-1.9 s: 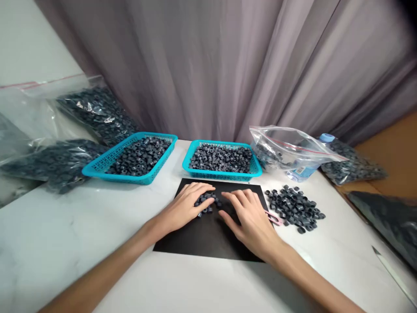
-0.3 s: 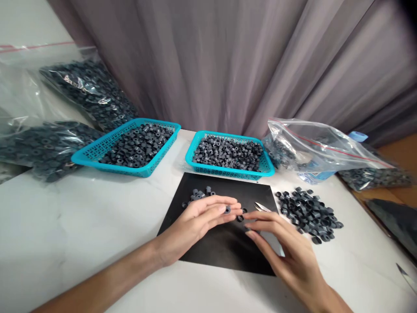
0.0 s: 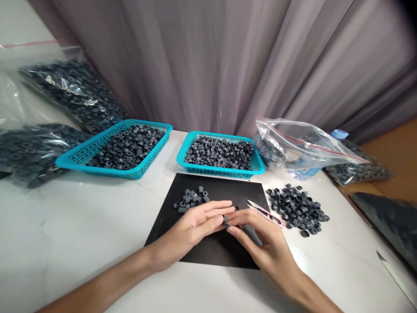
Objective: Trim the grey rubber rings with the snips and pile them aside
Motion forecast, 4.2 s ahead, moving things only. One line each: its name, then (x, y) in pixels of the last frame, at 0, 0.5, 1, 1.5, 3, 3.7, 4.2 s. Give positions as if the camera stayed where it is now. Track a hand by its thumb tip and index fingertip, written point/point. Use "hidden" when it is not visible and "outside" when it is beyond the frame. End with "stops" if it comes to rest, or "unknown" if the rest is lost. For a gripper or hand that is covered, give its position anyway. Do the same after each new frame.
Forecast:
handful of grey rubber rings: (226, 221) (228, 218) (226, 223) (228, 235) (229, 231) (222, 231) (224, 236)
left hand: (226, 215)/(235, 204) (222, 214)/(236, 210) (219, 205)/(239, 212) (229, 223)/(239, 232) (228, 227)/(237, 226) (226, 219)/(239, 226) (228, 221)/(238, 230)
right hand: (234, 230)/(228, 230) (247, 233)/(236, 223) (247, 233)/(237, 227) (240, 233)/(232, 231) (246, 236)/(232, 223) (250, 231)/(241, 222) (243, 235)/(233, 228)

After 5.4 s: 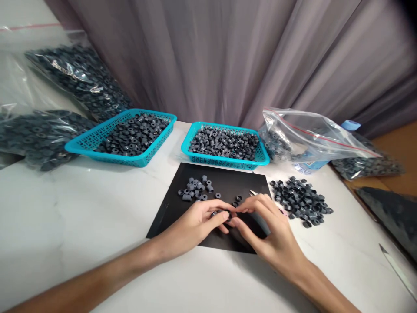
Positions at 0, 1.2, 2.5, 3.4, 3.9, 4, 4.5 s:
handful of grey rubber rings: hidden hidden hidden hidden (209, 171) (211, 170) (216, 176)
left hand: (232, 216)/(238, 213) (225, 203)/(233, 200) (266, 149)/(269, 154) (205, 175)/(207, 174) (209, 172)/(208, 175) (207, 170)/(206, 173) (211, 172)/(213, 172)
right hand: (240, 219)/(239, 217) (246, 212)/(243, 206) (243, 207)/(240, 208) (212, 181)/(207, 176) (211, 175)/(211, 175) (214, 174)/(214, 176) (223, 175)/(214, 179)

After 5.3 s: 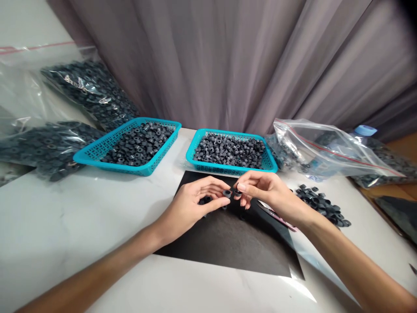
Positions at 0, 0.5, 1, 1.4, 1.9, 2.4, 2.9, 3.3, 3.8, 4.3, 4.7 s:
handful of grey rubber rings: (231, 194) (231, 203) (228, 214) (226, 222) (226, 223) (224, 223) (224, 220) (224, 218) stops
left hand: (231, 201)/(231, 192) (238, 214)/(240, 209) (240, 228)/(247, 217) (222, 198)/(242, 213) (228, 201)/(246, 222) (226, 195)/(244, 219) (222, 192)/(242, 209) (224, 203)/(239, 214) (222, 206)/(238, 215) (223, 204)/(239, 213) (222, 203)/(236, 208)
right hand: (239, 187)/(238, 191) (234, 196)/(234, 197) (224, 215)/(220, 218) (239, 196)/(235, 196) (224, 201)/(213, 195) (227, 193)/(224, 193) (230, 217)/(216, 213) (227, 212)/(225, 212) (228, 206)/(222, 208) (234, 198)/(230, 201) (228, 212)/(220, 213)

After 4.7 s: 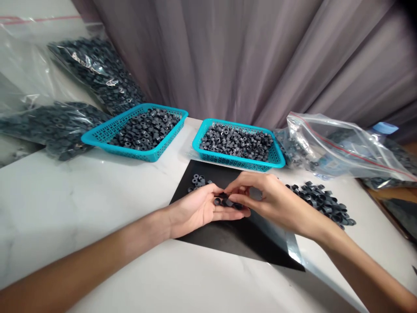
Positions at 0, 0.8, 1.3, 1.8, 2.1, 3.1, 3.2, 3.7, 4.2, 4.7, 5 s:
handful of grey rubber rings: (227, 202) (231, 205) (228, 205) (221, 208) (224, 208) (239, 213) (239, 213) (238, 214) (235, 222) hidden hidden
left hand: (226, 191)/(240, 196) (222, 194)/(224, 199) (225, 193)/(232, 198) (226, 193)/(231, 199) (230, 193)/(234, 207) (253, 218)/(249, 218) (253, 217)/(249, 217) (255, 216)/(251, 218) (249, 208)/(239, 226) (357, 133)/(343, 140) (326, 149)/(323, 141)
right hand: (232, 199)/(224, 200) (221, 205)/(220, 208) (222, 203)/(221, 207) (223, 197)/(224, 206) (260, 211)/(259, 213) (262, 222)/(257, 215) (262, 222)/(257, 216) (262, 223)/(260, 216) (278, 208)/(268, 201) (269, 202)/(263, 205) (269, 205)/(263, 209)

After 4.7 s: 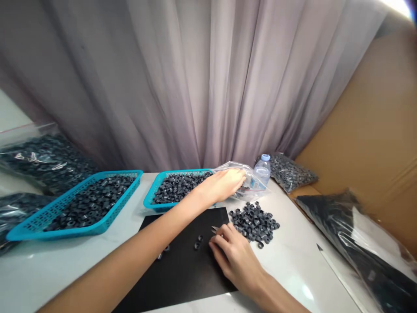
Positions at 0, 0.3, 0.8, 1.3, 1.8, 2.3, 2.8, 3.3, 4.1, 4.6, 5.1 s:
handful of grey rubber rings: hidden hidden hidden hidden hidden (200, 261) (202, 265) (201, 267) (199, 271) (200, 263) (199, 266)
left hand: (245, 179)/(245, 182) (246, 186)/(245, 179) (239, 202)/(241, 198) (166, 246)/(171, 237) (173, 247)/(178, 246) (196, 256)/(204, 255) (195, 258)/(200, 264) (195, 264)/(197, 269) (198, 264)/(199, 272) (192, 256)/(203, 261) (193, 258)/(201, 267)
right hand: (216, 243)/(213, 249) (216, 247)/(213, 252) (218, 248)/(215, 254) (216, 259)/(210, 262) (209, 272)/(203, 274) (202, 274)/(200, 251) (207, 271)/(204, 273) (210, 269)/(209, 272) (209, 277)/(203, 278) (213, 267)/(212, 264) (209, 269)/(209, 268)

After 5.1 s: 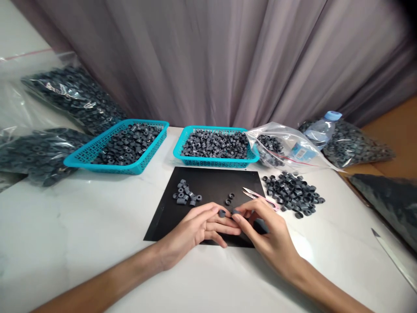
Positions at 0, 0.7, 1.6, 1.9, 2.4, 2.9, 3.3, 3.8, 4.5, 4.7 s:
handful of grey rubber rings: (227, 213) (228, 211) (228, 211) (227, 210) (226, 211) (228, 208) (227, 213) (225, 210) (223, 221) (222, 221)
left hand: (222, 206)/(228, 214) (222, 208)/(231, 214) (229, 213)/(227, 211) (227, 214)/(225, 210) (226, 211)/(225, 207) (225, 208)/(222, 210) (227, 210)/(232, 215) (222, 205)/(230, 205) (223, 206)/(234, 217) (224, 210)/(228, 219)
right hand: (238, 218)/(238, 217) (243, 214)/(240, 211) (238, 215)/(233, 210) (237, 215)/(232, 210) (235, 218)/(230, 213) (241, 212)/(237, 215) (235, 221)/(230, 216) (235, 224)/(235, 216) (229, 225)/(220, 214) (232, 225)/(225, 216)

